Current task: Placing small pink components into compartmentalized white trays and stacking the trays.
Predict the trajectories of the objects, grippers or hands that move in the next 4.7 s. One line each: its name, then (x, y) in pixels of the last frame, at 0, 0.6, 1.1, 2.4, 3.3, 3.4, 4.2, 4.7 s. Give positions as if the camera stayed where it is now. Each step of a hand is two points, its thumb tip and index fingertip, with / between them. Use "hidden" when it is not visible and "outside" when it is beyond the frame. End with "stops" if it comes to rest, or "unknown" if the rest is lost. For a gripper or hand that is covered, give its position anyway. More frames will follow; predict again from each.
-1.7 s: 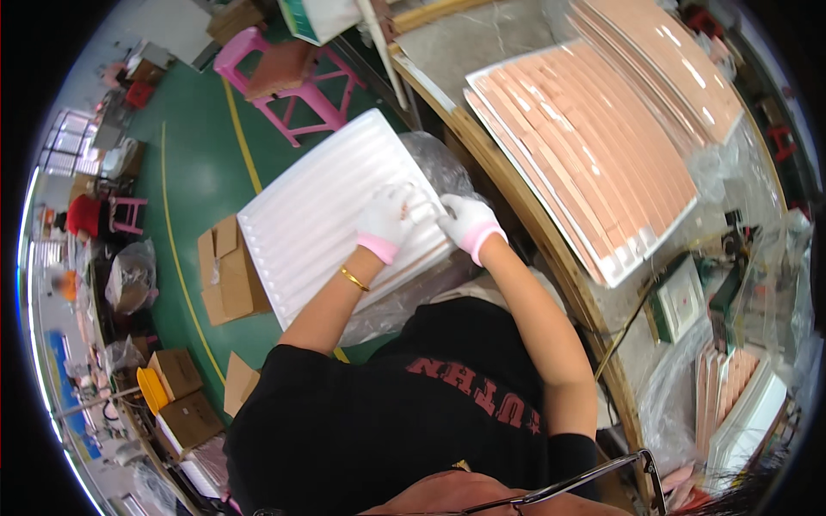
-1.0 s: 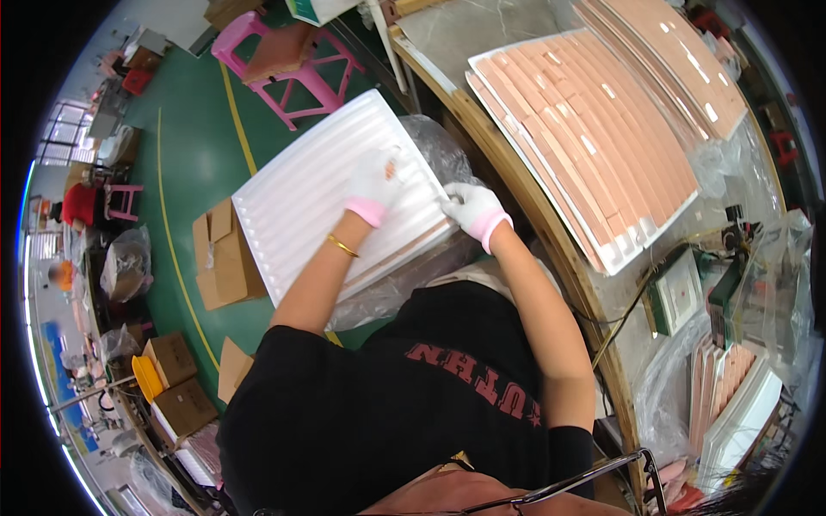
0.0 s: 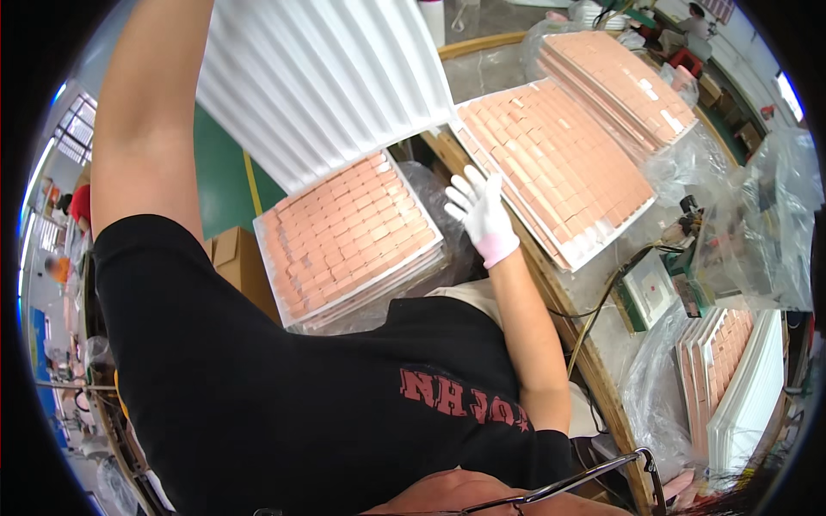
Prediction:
white ribbed tray: (323, 71) (328, 177) (325, 235) (350, 209) (457, 220) stops
stack of empty white trays: (750, 393) (750, 393) (750, 393) (750, 393) (750, 393) (750, 393) (746, 434) hidden
small bunch of pink components: (279, 156) (217, 168) hidden (413, 215) (490, 248) (490, 248) hidden hidden
left hand: outside (219, 154)/(215, 161) (246, 223)/(243, 230) (390, 212)/(390, 195) (577, 318)/(604, 283) (584, 330)/(610, 297) (607, 364)/(622, 349) (601, 361)/(617, 347)
right hand: (493, 174)/(467, 168) (423, 198)/(419, 190) (419, 206)/(418, 205) (429, 228)/(427, 226) (699, 469)/(700, 454) (705, 473)/(700, 461) (705, 463)/(707, 458) unknown

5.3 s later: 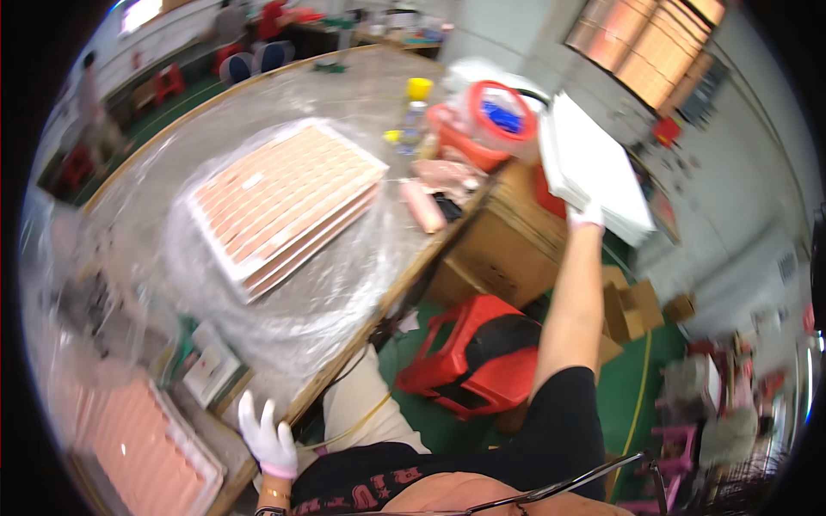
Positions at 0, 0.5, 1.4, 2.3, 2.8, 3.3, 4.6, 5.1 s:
white compartment tray: (287, 193) (287, 193) (293, 190) (288, 196) (279, 196) (286, 190) (280, 191) (328, 228)
left hand: (284, 423)/(269, 403) (255, 291)/(244, 276) (204, 191)/(202, 198) (198, 193)/(199, 207) (191, 176)/(193, 175) (163, 232)/(155, 233) (199, 173)/(193, 172) (227, 214)/(217, 211)
right hand: (602, 185)/(594, 175) (453, 212)/(442, 206) (366, 195)/(364, 193) (359, 187)/(361, 181) (331, 171)/(349, 162) (331, 176)/(350, 164) (334, 169)/(355, 152) (424, 175)/(423, 148)

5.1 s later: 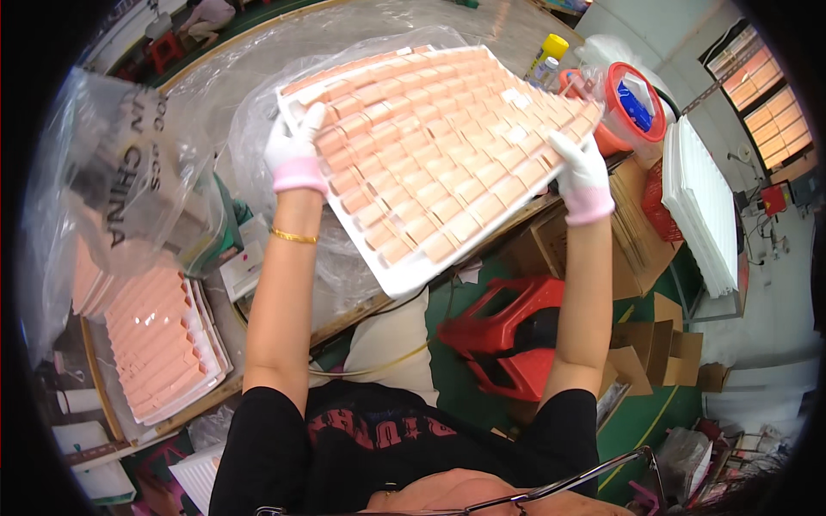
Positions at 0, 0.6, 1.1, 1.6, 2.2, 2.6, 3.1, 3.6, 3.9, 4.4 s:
white compartment tray: (432, 155) (437, 260) (430, 220) (432, 201) (422, 175) (486, 143) (517, 195) (686, 152) (747, 186) (743, 226)
left hand: (317, 109)/(307, 103) (337, 240)/(333, 228) (351, 229)/(353, 223) (325, 216)/(347, 212) (319, 230)/(346, 237) (327, 236)/(350, 241) (340, 234)/(385, 224) (514, 237)/(525, 228) (332, 288)/(345, 275) (251, 307)/(264, 292)
right hand: (554, 137)/(558, 108) (547, 199)/(545, 171) (506, 127)/(508, 125) (478, 98)/(499, 96) (493, 53)/(507, 60) (583, 23)/(583, 24) (662, 179)/(678, 152) (642, 241)/(655, 209) (734, 225)/(735, 206) (707, 225)/(710, 222)

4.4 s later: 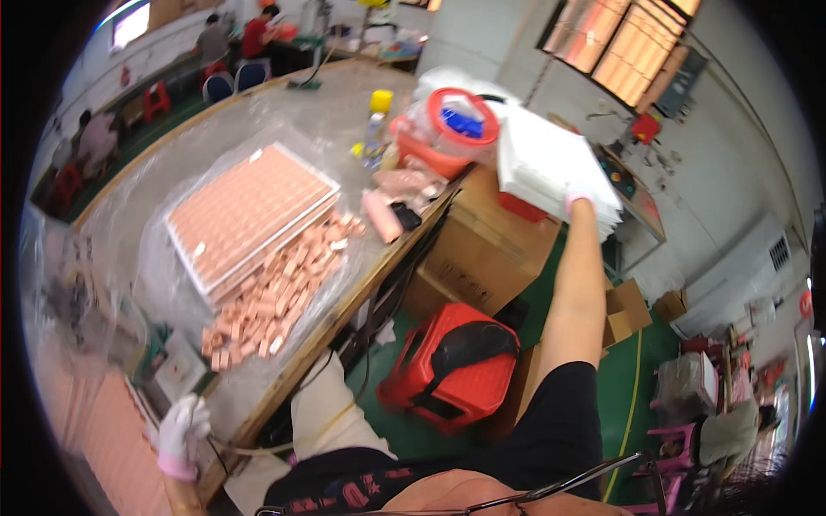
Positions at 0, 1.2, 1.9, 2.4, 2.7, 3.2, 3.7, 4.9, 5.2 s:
small pink component: hidden outside (146, 477) (148, 479) (148, 462) (140, 416) (136, 422) stops
small pink component: hidden hidden hidden hidden hidden (154, 502) (151, 464) (160, 390) (151, 401)
small pink sleeve: hidden (214, 341) (166, 441) (181, 446) (180, 441) hidden hidden hidden hidden
left hand: (174, 436)/(179, 424) outside/(167, 507) (175, 462)/(163, 443) (187, 459)/(164, 439) (179, 450)/(162, 430) (170, 511)/(154, 498) (164, 472)/(152, 458) (158, 480)/(141, 465) (158, 497)/(145, 484)
right hand: (518, 180)/(521, 176) (228, 342)/(215, 340) (177, 442)/(158, 429) (192, 441)/(169, 436) (192, 456)/(174, 434) (167, 402)/(159, 385) (192, 374)/(178, 362) (171, 396)/(167, 382) (157, 403)/(152, 388)

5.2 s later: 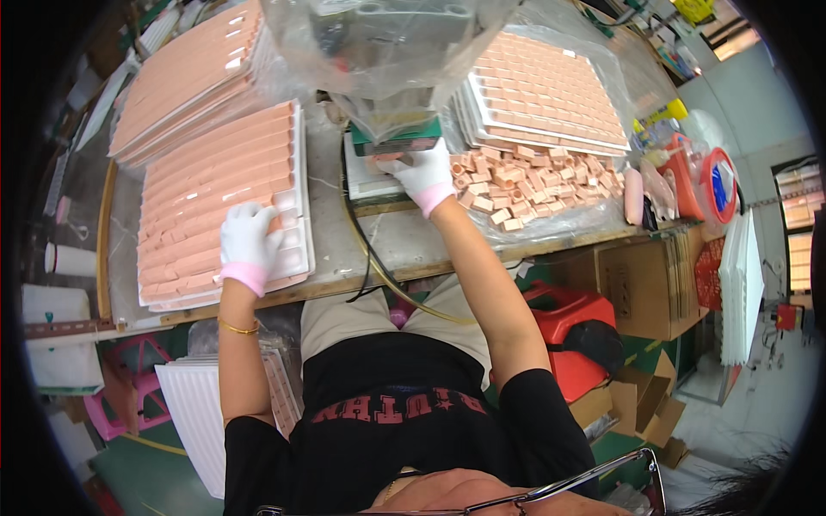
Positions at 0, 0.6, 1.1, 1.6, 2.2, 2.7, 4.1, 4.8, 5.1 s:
small pink component: (372, 161) (372, 161) (372, 161) (372, 161) (372, 161) (372, 161) (354, 155) (358, 154) (348, 152)
small pink component: (274, 219) (378, 213) (401, 215) (401, 157) hidden hidden hidden hidden hidden
small pink component: hidden hidden hidden (275, 203) (330, 192) (400, 195) (399, 164) (407, 157) (394, 156)
small pink sleeve: hidden (465, 158) (409, 207) hidden hidden hidden hidden hidden hidden
small pink sleeve: hidden hidden hidden hidden (455, 167) (420, 187) hidden hidden hidden
left hand: (271, 232)/(273, 211) (364, 211)/(380, 203) (385, 206)/(411, 197) (277, 213)/(275, 191) (332, 212)/(330, 187) (397, 211)/(397, 186) (365, 166)/(358, 141) (370, 160)/(363, 144) (356, 165)/(347, 143)
right hand: (381, 163)/(390, 147) (466, 168)/(470, 150) (418, 222)/(411, 193) (401, 167)/(410, 154) (451, 173)/(457, 163) (427, 196)/(427, 174) (396, 176)/(408, 167) (398, 165)/(410, 154) (406, 170)/(423, 157)

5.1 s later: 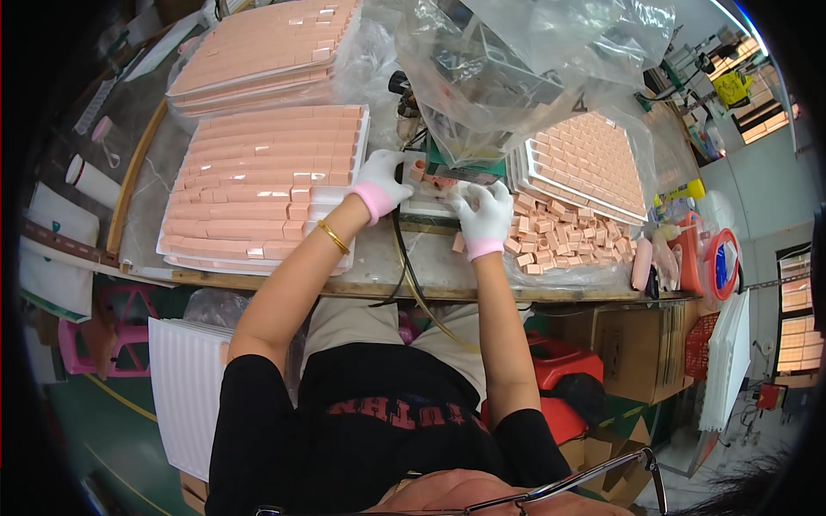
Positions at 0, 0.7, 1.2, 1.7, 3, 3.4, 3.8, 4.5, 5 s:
small pink component: (416, 169) (418, 168) (442, 194) (438, 216) (426, 236) (419, 238) (419, 254) (414, 263) (278, 340)
small pink component: hidden hidden (456, 198) (455, 221) (441, 234) (436, 236) (436, 252) (430, 260) (293, 329)
small pink component: hidden hidden (467, 205) (471, 225) (460, 235) (456, 238) (455, 249) (446, 257) (312, 319)
small pink component: (445, 184) (446, 183) hidden hidden (481, 239) (496, 238) (488, 253) (478, 261) hidden
left hand: (410, 183)/(405, 161) (425, 186)/(418, 156) (448, 205)/(443, 186) (464, 236)/(467, 209) (451, 236)/(462, 222) (449, 242)/(454, 227) (448, 265)/(449, 238) (435, 271)/(439, 249) (306, 336)/(301, 316)
right hand: (453, 200)/(470, 192) (448, 195)/(462, 178) (450, 221)/(467, 187) (459, 247)/(473, 206) (485, 252)/(483, 229) (499, 249)/(498, 227) (500, 254)/(491, 229) (478, 240)/(473, 228) (452, 250)/(455, 226)

